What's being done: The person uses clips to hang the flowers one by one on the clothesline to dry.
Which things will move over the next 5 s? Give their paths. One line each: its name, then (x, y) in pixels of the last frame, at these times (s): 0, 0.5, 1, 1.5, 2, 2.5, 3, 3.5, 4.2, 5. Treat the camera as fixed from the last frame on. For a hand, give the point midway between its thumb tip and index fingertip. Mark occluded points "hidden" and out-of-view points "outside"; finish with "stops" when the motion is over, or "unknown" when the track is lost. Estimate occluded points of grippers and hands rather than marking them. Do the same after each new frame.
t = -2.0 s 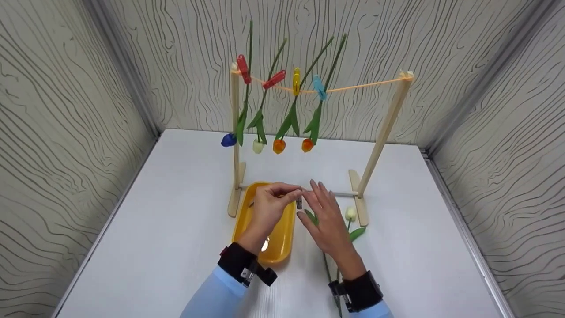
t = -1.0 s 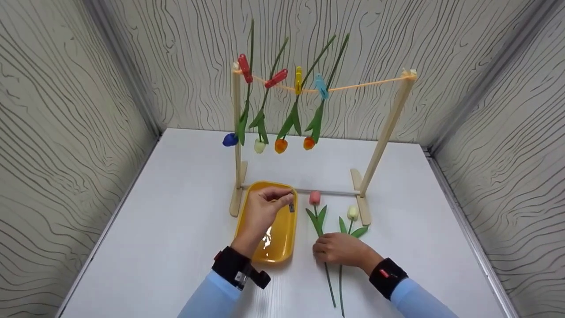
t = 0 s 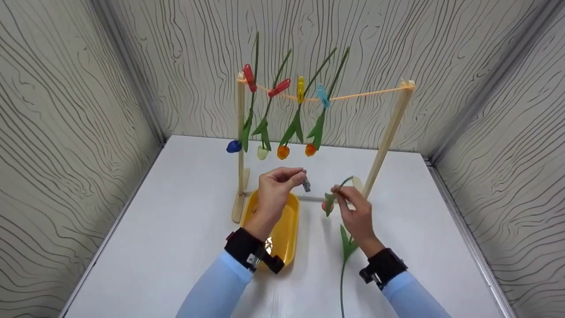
pink tulip: (334, 194) (353, 134) (347, 126) (347, 119) (347, 119) (345, 116) (346, 120) stops
gray clothespin: (305, 183) (342, 119) (348, 94) stops
left hand: (310, 178) (346, 115) (352, 91) (354, 93) (353, 94) (362, 106) (354, 142) (305, 165) (287, 209) (275, 224)
right hand: (340, 199) (362, 133) (357, 120) (353, 117) (353, 117) (356, 117) (355, 120) (363, 152) (340, 210) (332, 221)

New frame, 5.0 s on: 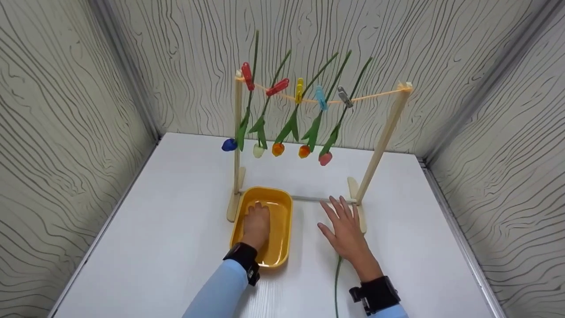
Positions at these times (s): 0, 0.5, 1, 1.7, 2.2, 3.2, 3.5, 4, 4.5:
gray clothespin: hidden hidden (274, 222) (297, 215) (305, 215) (309, 205) (311, 205) (331, 208) (336, 208)
left hand: (270, 224) (268, 232) (283, 231) (307, 222) (314, 224) (317, 219) (317, 219) (328, 225) (347, 278)
right hand: (327, 221) (324, 222) (315, 226) (307, 228) (311, 226) (314, 212) (315, 213) (337, 208) (342, 207)

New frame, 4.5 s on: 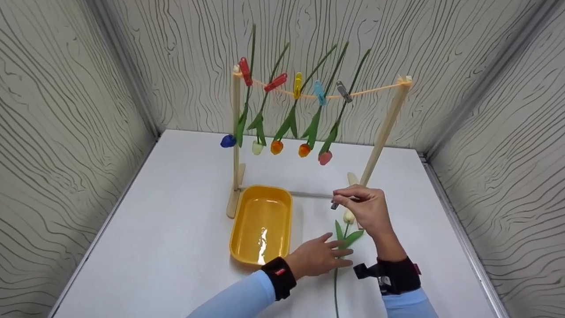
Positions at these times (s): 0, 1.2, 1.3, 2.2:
white tulip: (338, 254) (333, 255) (336, 256) (362, 121)
gray clothespin: (335, 203) (354, 202) (358, 201) (394, 126)
left hand: (347, 273) (345, 279) (350, 276) (370, 130)
right hand: (342, 203) (362, 202) (367, 201) (410, 126)

